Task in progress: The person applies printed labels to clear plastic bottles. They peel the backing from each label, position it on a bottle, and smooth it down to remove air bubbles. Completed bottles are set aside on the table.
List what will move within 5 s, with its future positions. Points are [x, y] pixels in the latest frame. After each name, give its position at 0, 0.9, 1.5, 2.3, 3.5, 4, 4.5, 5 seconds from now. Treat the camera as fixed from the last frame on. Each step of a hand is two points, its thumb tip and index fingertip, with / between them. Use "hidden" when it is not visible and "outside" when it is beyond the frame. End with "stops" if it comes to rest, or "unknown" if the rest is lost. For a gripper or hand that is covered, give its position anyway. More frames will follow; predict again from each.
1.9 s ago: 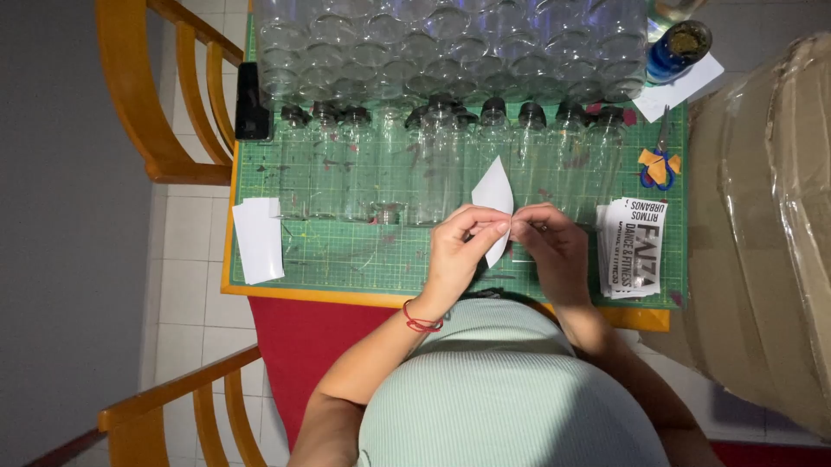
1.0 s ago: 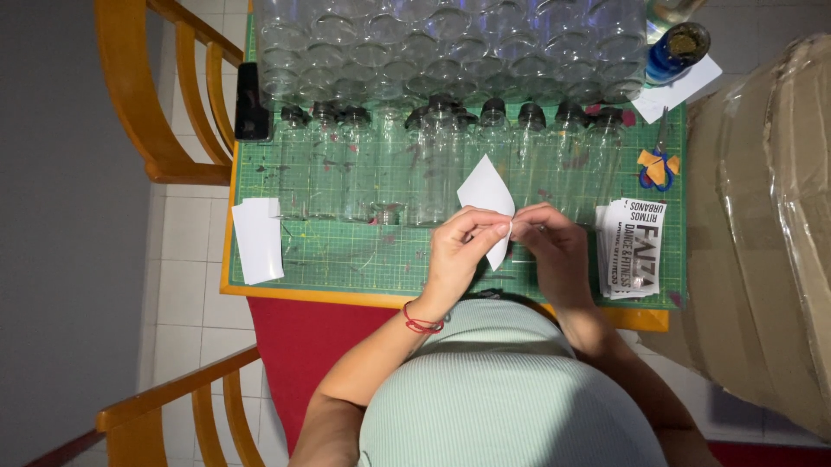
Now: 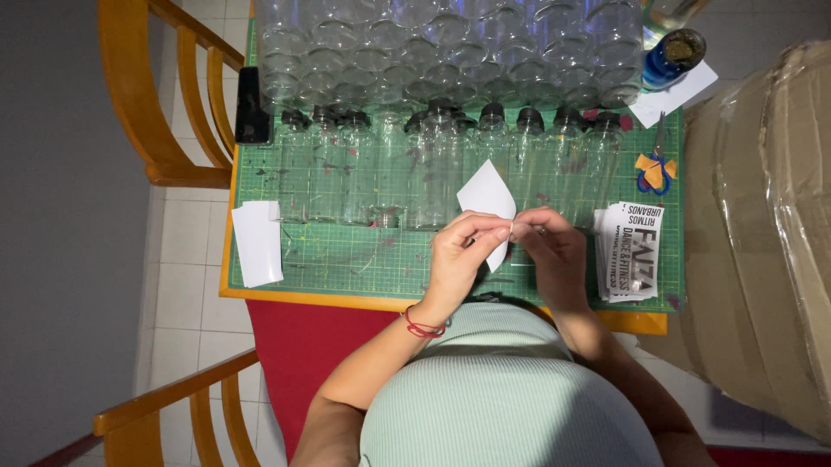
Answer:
clear label with black FAIZA print: [491, 209] [501, 204] [499, 204] [498, 201] [497, 198] [497, 197] [511, 198] [568, 241]
white label backing sheet: [488, 206] [500, 201] [497, 201] [497, 198] [496, 195] [496, 194] [511, 195] [532, 252]
left hand: [508, 231]/[510, 222] [510, 227]/[510, 217] [504, 226]/[508, 221] [505, 224]/[508, 217] [509, 226]/[509, 221] [507, 226]/[507, 221] [512, 234]/[512, 225] [475, 251]/[478, 252]
right hand: [516, 224]/[514, 227] [511, 225]/[514, 219] [514, 229]/[516, 223] [516, 229]/[520, 223] [514, 232]/[517, 224] [516, 230]/[515, 224] [519, 230]/[520, 232] [583, 266]/[576, 271]

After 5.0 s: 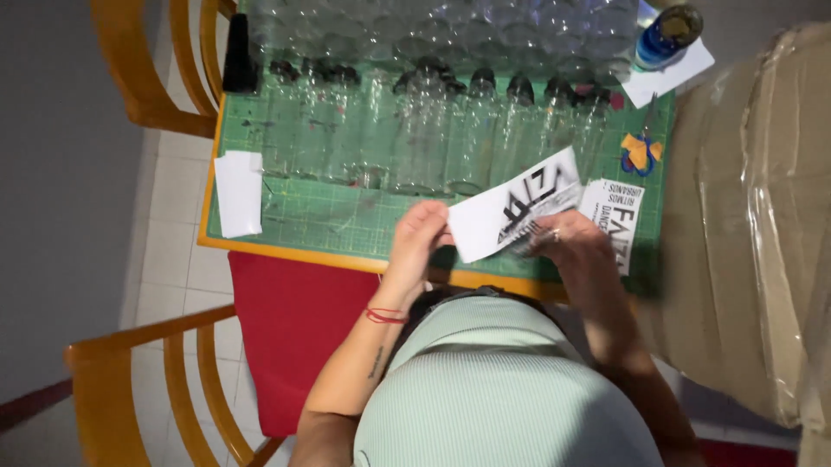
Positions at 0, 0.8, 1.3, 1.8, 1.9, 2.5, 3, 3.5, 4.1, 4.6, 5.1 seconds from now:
clear label with black FAIZA print: [535, 205] [678, 280] [568, 247] [507, 235] [505, 233] [572, 216] [558, 209] [530, 199] [531, 169] [497, 134] [480, 237]
white label backing sheet: [500, 215] [436, 242] [416, 235] [416, 235] [416, 235] [416, 235] [416, 235] [416, 235] [416, 235] [416, 235] [403, 219]
wooden chair with red cushion: [257, 353] [257, 353] [257, 353] [257, 353] [257, 353] [257, 353] [256, 334] [255, 314] [253, 290] stops
left hand: [445, 211]/[448, 212] [393, 220]/[394, 225] [458, 227]/[460, 203] [488, 222]/[502, 211] [485, 220]/[500, 210] [262, 274]/[238, 251] unknown
right hand: [546, 230]/[539, 235] [724, 265]/[703, 263] [590, 233]/[585, 225] [527, 235]/[539, 210] [523, 235]/[546, 200] [596, 225]/[599, 229] [575, 215]/[576, 204] [548, 196]/[552, 186] [551, 178]/[563, 183] [524, 166]/[529, 163] [496, 245]/[498, 243]

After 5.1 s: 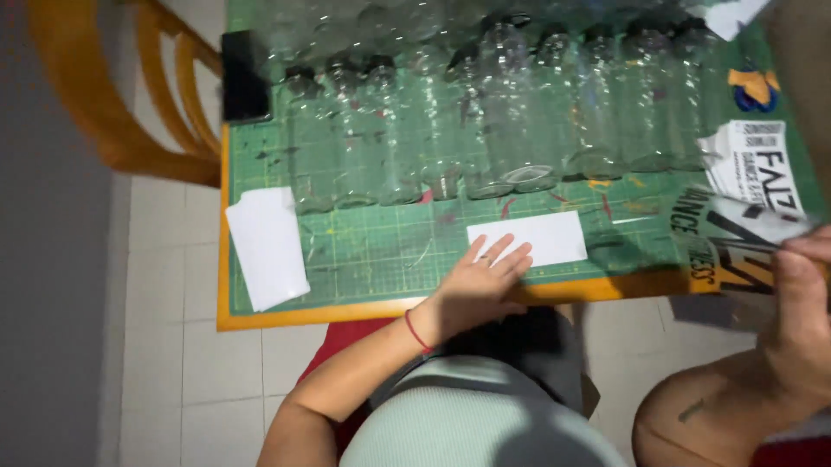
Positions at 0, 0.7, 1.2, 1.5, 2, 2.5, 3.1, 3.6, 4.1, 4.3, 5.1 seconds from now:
clear label with black FAIZA print: [734, 244] [693, 234] [733, 281] [756, 325] [704, 343] [665, 333] [579, 366] [587, 345] [580, 329] [578, 315] [579, 269]
white label backing sheet: [527, 243] [444, 235] stops
clear plastic bottle with black cap: [513, 106] [563, 105] [579, 116] [606, 200] [577, 267] [571, 249] [588, 243] stops
left hand: [520, 316]/[532, 263] [632, 171]/[580, 70] [598, 154]/[555, 76] [554, 265]/[546, 178] [528, 271]/[557, 227] [528, 266]/[556, 222] [586, 331]/[606, 348] [572, 341]/[578, 335] [545, 325]/[547, 318] [522, 300]/[537, 282] [522, 242]/[508, 242]
right hand: [786, 251]/[782, 249] [738, 271]/[745, 275] [764, 303]/[785, 311] [803, 351]/[804, 351] [756, 371]/[760, 371] [695, 365]/[703, 360] [631, 386]/[623, 383] [604, 349]/[606, 332] [618, 339]/[617, 328] [626, 326]/[629, 318] [642, 278]/[645, 286]

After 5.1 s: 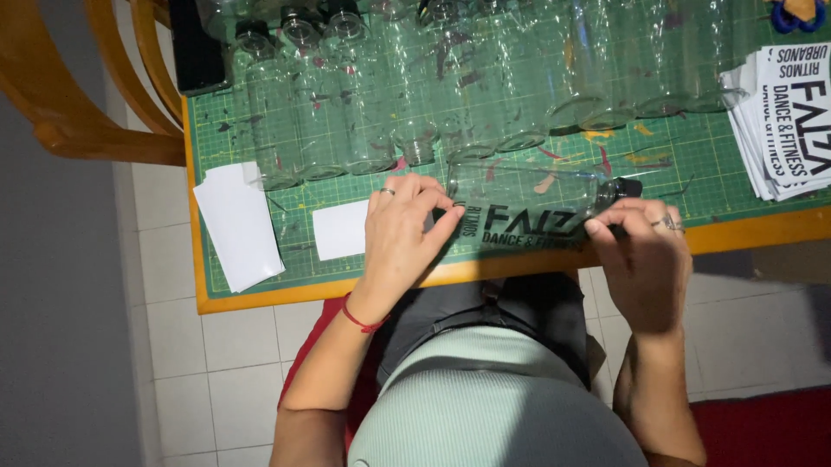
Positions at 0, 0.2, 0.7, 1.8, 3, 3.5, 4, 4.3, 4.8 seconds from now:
clear label with black FAIZA print: [526, 226] [525, 223] [526, 210] [525, 202] stops
left hand: [459, 210]/[447, 212] [460, 206]/[446, 209] [463, 194]/[449, 197] [465, 189]/[448, 189] [468, 192]/[448, 195] [469, 191]/[448, 195] [469, 191]/[448, 195] [469, 191]/[448, 195] [430, 183]/[422, 184]
right hand: [594, 221]/[601, 228] [593, 219]/[599, 226] [592, 206]/[600, 216] [588, 199]/[599, 203] [585, 191]/[602, 204] [585, 191]/[603, 203] [584, 192]/[603, 202] [584, 192]/[602, 200] [590, 195]/[609, 187]

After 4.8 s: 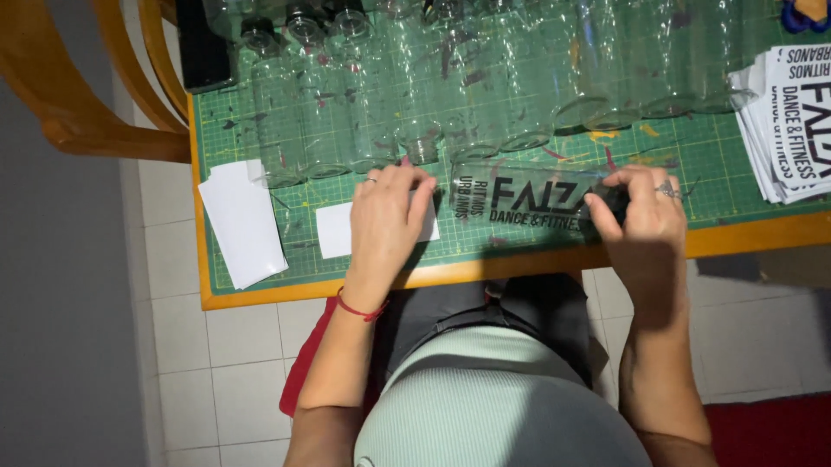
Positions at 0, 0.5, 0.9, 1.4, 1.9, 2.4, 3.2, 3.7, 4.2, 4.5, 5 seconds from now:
clear label with black FAIZA print: [530, 201] [528, 197] [527, 204] [540, 203] [540, 204] [540, 200] [554, 196] [544, 196] [534, 192] [545, 195] [534, 205]
clear plastic bottle with black cap: [539, 193] [539, 192] [549, 199] [550, 197] [549, 197] [550, 195] [560, 193] [554, 193] [544, 191] [553, 192] [543, 204]
left hand: [433, 182]/[426, 183] [479, 199]/[451, 178] [485, 207]/[457, 195] [484, 203]/[457, 191] [484, 202]/[457, 192] [484, 201]/[457, 194] [514, 205]/[519, 180] [513, 204]/[506, 173] [493, 211]/[502, 169] [526, 229]/[538, 182] [493, 234]/[499, 174]
right hand: [594, 196]/[613, 188] [558, 206]/[624, 158] [491, 194]/[582, 148] [625, 200]/[709, 172] [507, 232]/[527, 190] [511, 238]/[527, 193] [573, 220]/[595, 171] [538, 201]/[560, 150] [547, 217]/[556, 154] [538, 219]/[552, 159] [549, 232]/[555, 165]

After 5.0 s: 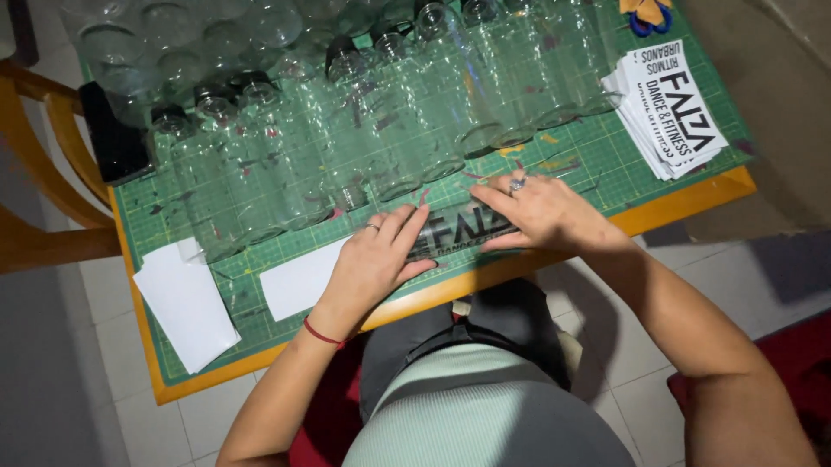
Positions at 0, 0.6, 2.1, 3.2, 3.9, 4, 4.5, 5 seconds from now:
clear label with black FAIZA print: [465, 230] [470, 252] [354, 235] [163, 223] [181, 177] [190, 189] stops
clear plastic bottle with black cap: [474, 226] [477, 245] [330, 228] [161, 218] [187, 184] [193, 192] stops
clear plastic bottle with black cap: [199, 185] [199, 185] [170, 188] [62, 196] [28, 212] [36, 220] [462, 246] [470, 227]
left hand: [434, 264]/[425, 208] [411, 299]/[416, 238] [213, 223]/[151, 217] [69, 258]/[88, 223] [57, 292]/[58, 246] [68, 324]/[61, 264] [390, 292]/[390, 239] [321, 278]/[306, 251]
right hand: [484, 251]/[475, 189] [504, 262]/[479, 204] [361, 322]/[362, 222] [198, 311]/[144, 242] [206, 281]/[175, 214] [223, 271]/[199, 214] [516, 225]/[515, 189] [520, 230]/[523, 185]

